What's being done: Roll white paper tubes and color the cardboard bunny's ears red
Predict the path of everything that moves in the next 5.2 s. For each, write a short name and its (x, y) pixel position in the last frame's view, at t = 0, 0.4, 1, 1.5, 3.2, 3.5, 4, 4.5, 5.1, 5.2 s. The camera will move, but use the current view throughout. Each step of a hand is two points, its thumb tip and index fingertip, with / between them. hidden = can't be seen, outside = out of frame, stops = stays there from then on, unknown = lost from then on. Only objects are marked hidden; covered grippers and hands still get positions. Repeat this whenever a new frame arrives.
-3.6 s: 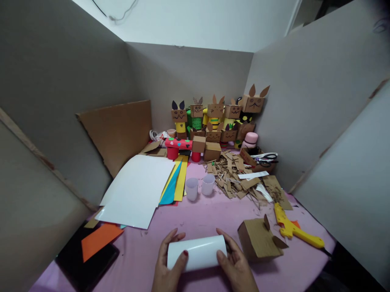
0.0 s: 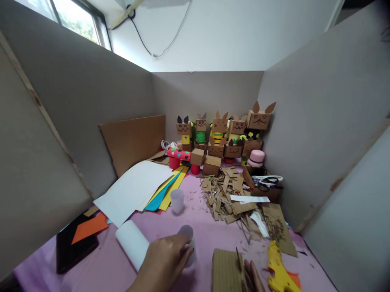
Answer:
cardboard bunny head: hidden hidden (214, 249) (207, 253) (213, 228) (218, 226) (221, 233) (211, 246) (208, 250) (209, 251)
short white paper tube: (187, 244) (190, 252) (184, 258) (178, 262) (197, 249) (202, 247) (195, 251) (182, 260) (174, 265) (173, 266)
left hand: (189, 246)/(188, 255) (189, 270)/(194, 247) (195, 279)/(200, 239) outside/(197, 235) (205, 255)/(204, 224) (208, 251)/(201, 213) (206, 271)/(205, 219) (198, 288)/(203, 238) unknown

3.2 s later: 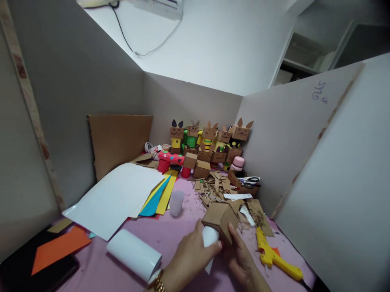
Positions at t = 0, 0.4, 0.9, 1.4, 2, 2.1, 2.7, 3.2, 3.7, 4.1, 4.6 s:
cardboard bunny head: (221, 221) (223, 219) (228, 225) (222, 237) (220, 241) stops
short white paper tube: (210, 242) (213, 241) (209, 245) (200, 256) (196, 260) stops
left hand: (219, 245)/(209, 220) (219, 242)/(204, 212) (222, 260)/(210, 216) (219, 275)/(213, 232) unknown
right hand: (228, 223)/(221, 219) (232, 220)/(222, 217) (235, 239)/(230, 223) (223, 259)/(217, 255) (222, 269)/(214, 264) (223, 267)/(215, 255) (219, 268)/(215, 270) (219, 268)/(212, 260) (219, 269)/(214, 252) (221, 270)/(215, 253) (220, 270)/(213, 258)

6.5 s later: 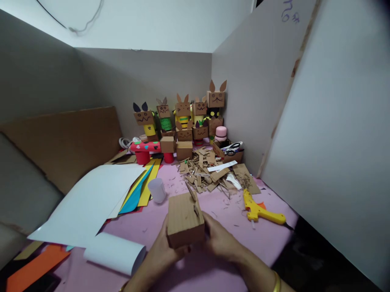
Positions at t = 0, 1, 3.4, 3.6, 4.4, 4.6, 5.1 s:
cardboard bunny head: (185, 218) (191, 218) (162, 237) (173, 243) (170, 252) (166, 245) (173, 248)
left hand: (192, 244)/(185, 204) (191, 252)/(185, 211) (173, 242)/(160, 204) (179, 249)/(166, 204) unknown
right hand: (197, 244)/(188, 218) (210, 232)/(207, 197) unknown

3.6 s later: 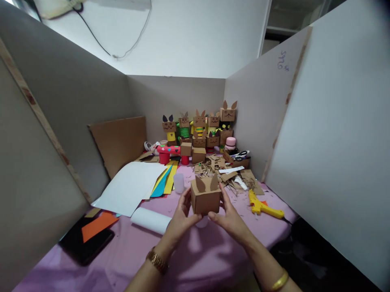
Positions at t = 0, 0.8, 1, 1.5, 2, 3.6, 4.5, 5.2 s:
long white paper tube: (151, 221) (151, 221) (151, 221) (151, 221) (151, 221) (159, 215) (166, 210) (161, 210)
cardboard bunny head: (205, 195) (202, 203) (200, 200) (203, 203) (209, 197) stops
short white paper tube: (202, 221) (202, 221) (202, 221) (202, 221) (202, 221) hidden (175, 201) (170, 203)
right hand: (209, 214)/(218, 184) (203, 221)/(206, 193) (203, 217)/(205, 193) (204, 225)/(208, 194) (214, 233)/(216, 204) unknown

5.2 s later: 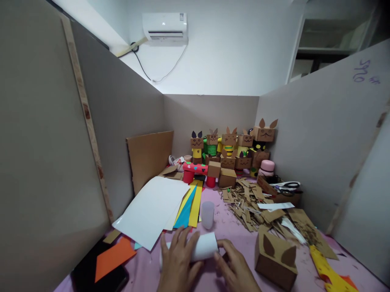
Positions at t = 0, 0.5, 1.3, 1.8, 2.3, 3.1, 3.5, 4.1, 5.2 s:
long white paper tube: (189, 250) (188, 249) (187, 241) (190, 249) (182, 245) (194, 224) (192, 229) (191, 234) (191, 232)
short white paper tube: (205, 246) (204, 246) (198, 238) (198, 239) (197, 240) (210, 225) (207, 229) (206, 233) (204, 230)
short white paper tube: (208, 215) (208, 215) (213, 212) (190, 233) (145, 232) (159, 233) (156, 236) (153, 240) (177, 234)
left hand: (192, 260)/(197, 234) (191, 259)/(196, 237) (188, 251)/(186, 228) (177, 238)/(175, 225) (134, 236)/(139, 233) (148, 234)/(150, 225) (145, 236)/(147, 225) (140, 237)/(141, 227) (175, 231)/(169, 221)
right hand: (214, 254)/(210, 252) (215, 238)/(211, 230) (224, 212)/(222, 220) (203, 229)/(201, 238) (201, 236)/(202, 239) (210, 228)/(206, 232) (208, 233)/(203, 237) (207, 238)/(202, 243) (205, 229)/(204, 228)

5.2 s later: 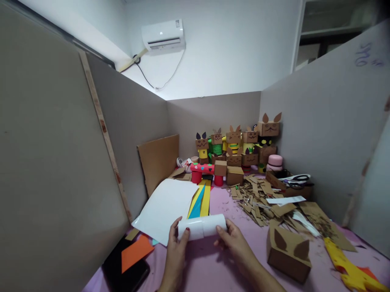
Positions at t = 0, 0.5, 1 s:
long white paper tube: (202, 227) (216, 197) (218, 192)
short white paper tube: (214, 225) (225, 195) (226, 192)
short white paper tube: (190, 230) (207, 199) (211, 192)
left hand: (187, 226)/(181, 218) (204, 195)/(200, 192) (207, 186)/(203, 182)
right hand: (215, 224)/(214, 223) (229, 216)/(230, 212) (219, 221)/(216, 222)

